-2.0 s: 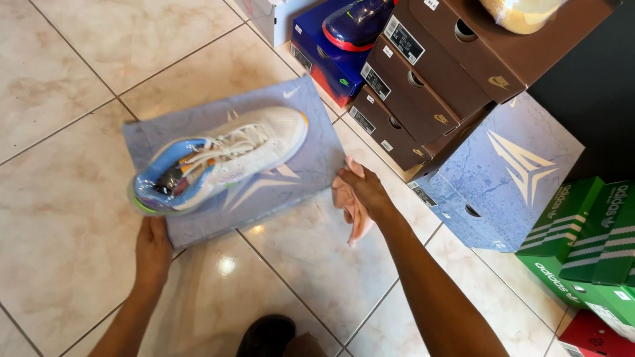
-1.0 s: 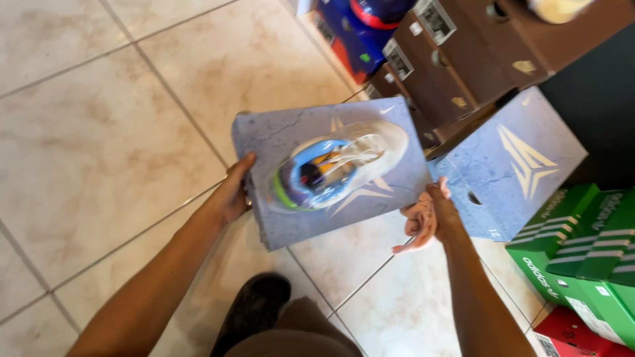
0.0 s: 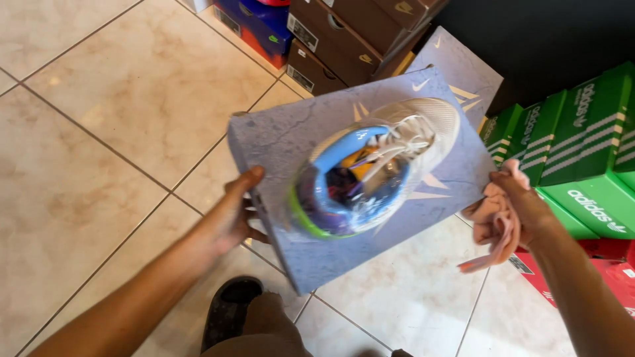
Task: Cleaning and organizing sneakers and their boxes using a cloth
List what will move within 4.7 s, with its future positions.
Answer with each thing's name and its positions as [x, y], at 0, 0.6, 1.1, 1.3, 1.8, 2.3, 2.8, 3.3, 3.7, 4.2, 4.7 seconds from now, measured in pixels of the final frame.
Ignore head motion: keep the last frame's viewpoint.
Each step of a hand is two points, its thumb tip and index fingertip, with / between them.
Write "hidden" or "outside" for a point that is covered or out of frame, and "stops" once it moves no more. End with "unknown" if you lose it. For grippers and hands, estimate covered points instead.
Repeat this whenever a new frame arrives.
lavender-blue Nike shoebox: [362, 178] [449, 127] [454, 123] [458, 120] [488, 115] [488, 115] [488, 115] [499, 115] [499, 88] [500, 82] [516, 79]
white sneaker with blue collar: [375, 167] [489, 114] [497, 112] [488, 103] [471, 101] [492, 90] [490, 96] [499, 91] [509, 68] [502, 58] [507, 45]
pink cleaning cloth: [496, 218] [511, 214] [546, 161] [517, 168] [548, 152] [602, 158] [534, 217] [469, 219] [504, 196] [485, 186] [481, 180]
left hand: [255, 174]/[266, 176] [394, 163]/[370, 165] [402, 159]/[361, 166] [411, 158]/[369, 167] [472, 152]/[436, 87] [430, 82]/[433, 42] [495, 62]/[478, 46] [429, 137]/[413, 95] [439, 101]/[413, 88] [428, 78]/[396, 86] [436, 67]/[400, 84]
right hand: [497, 174]/[492, 181] [494, 165]/[505, 148] [526, 177]/[562, 113] [501, 146]/[530, 108] [528, 119]/[516, 82] [557, 126]/[574, 94] [512, 204]/[500, 157] [478, 221]/[482, 175] [501, 178]/[507, 139] [482, 170]/[504, 129] [482, 169]/[506, 132]

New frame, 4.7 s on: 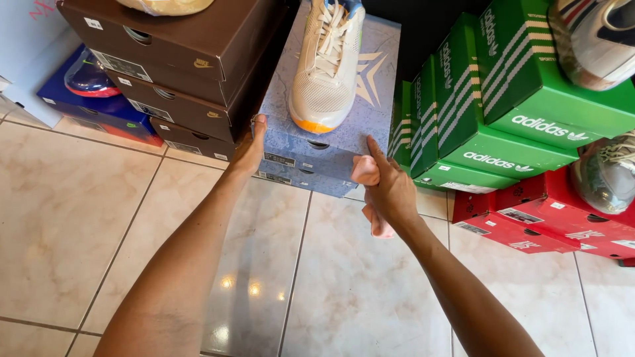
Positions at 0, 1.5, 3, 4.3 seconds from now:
lavender-blue Nike shoebox: [332, 97] [320, 95] [304, 107] [304, 107]
white sneaker with blue collar: [328, 60] [315, 67] stops
pink cleaning cloth: [369, 190] [358, 188] outside [593, 91]
white Adidas sneaker with navy and red stripes: [595, 40] [595, 40] [595, 40] [568, 36]
left hand: [270, 107]/[262, 126] [206, 122]/[188, 102] [562, 224]/[550, 177] [625, 62]/[598, 3]
right hand: [366, 179]/[369, 137] [361, 179]/[361, 139] outside [581, 108]/[593, 84]

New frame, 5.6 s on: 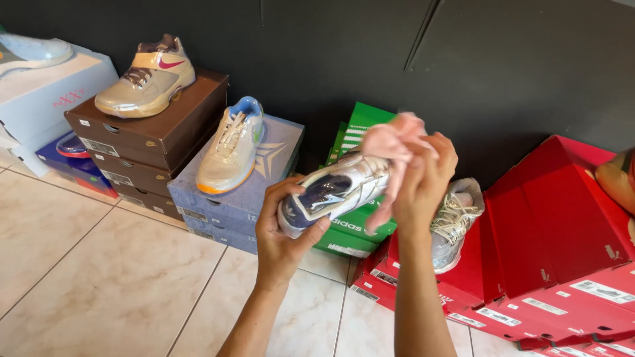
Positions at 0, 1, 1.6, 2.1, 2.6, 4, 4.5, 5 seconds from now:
pink cleaning cloth: [394, 154] [398, 152] [298, 167] [426, 133] [354, 152] [452, 160] [459, 157] [453, 152]
white Adidas sneaker with navy and red stripes: [339, 190] [344, 186] [365, 174] [355, 179] [322, 128] [382, 184] [386, 184] [375, 181]
left hand: [335, 221]/[308, 191] [322, 218]/[303, 189] [317, 217]/[298, 197] [309, 204]/[293, 183] [279, 194]/[303, 184] [345, 233]/[315, 174] [346, 233]/[323, 176] [346, 224]/[320, 176]
right hand: [410, 168]/[392, 148] [425, 159]/[409, 154] [290, 205]/[291, 179] [429, 154]/[445, 151] [319, 176]/[358, 156] [443, 164]/[436, 140] [466, 170]/[457, 144] [453, 162]/[472, 144]

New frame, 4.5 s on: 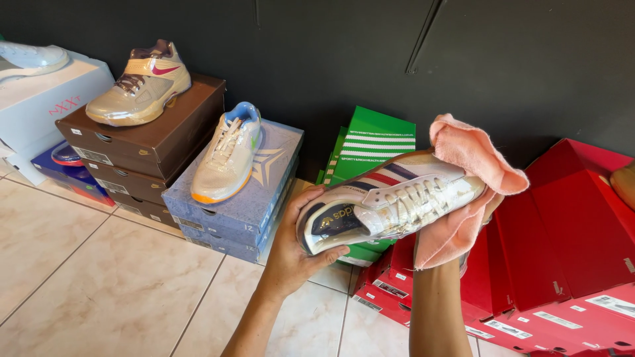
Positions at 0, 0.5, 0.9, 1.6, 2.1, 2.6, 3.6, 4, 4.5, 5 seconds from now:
pink cleaning cloth: [473, 174] [465, 165] [282, 204] [455, 168] [450, 161] [415, 212] [377, 269] [371, 269] [281, 252] [328, 260]
white Adidas sneaker with navy and red stripes: [390, 201] [379, 197] [371, 180] [372, 198] [366, 190] [355, 219] [327, 272] [321, 270] [330, 269] [315, 264]
left hand: [347, 254]/[321, 191] [347, 246]/[317, 192] [340, 241]/[306, 194] [329, 238]/[299, 188] [314, 223]/[282, 177] [269, 195]/[289, 188] [271, 249]/[294, 260] [269, 241]/[299, 252] [270, 246]/[293, 252] [263, 245]/[290, 249]
right hand: [481, 188]/[470, 158] [465, 176]/[487, 155] [271, 274]/[278, 227] [486, 183]/[463, 155] [494, 176]/[478, 170] [452, 205]/[444, 197] [406, 270]/[388, 264] [396, 268]/[379, 268] [290, 281]/[276, 268] [335, 254]/[334, 252]

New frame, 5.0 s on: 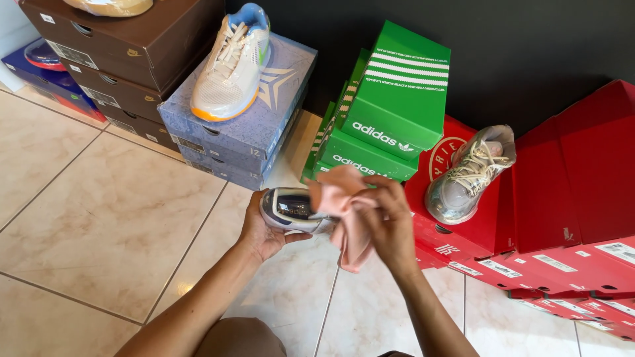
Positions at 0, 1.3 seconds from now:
pink cleaning cloth: [344, 210] [338, 229]
right hand: [353, 204]/[351, 202] [367, 195]/[370, 190]

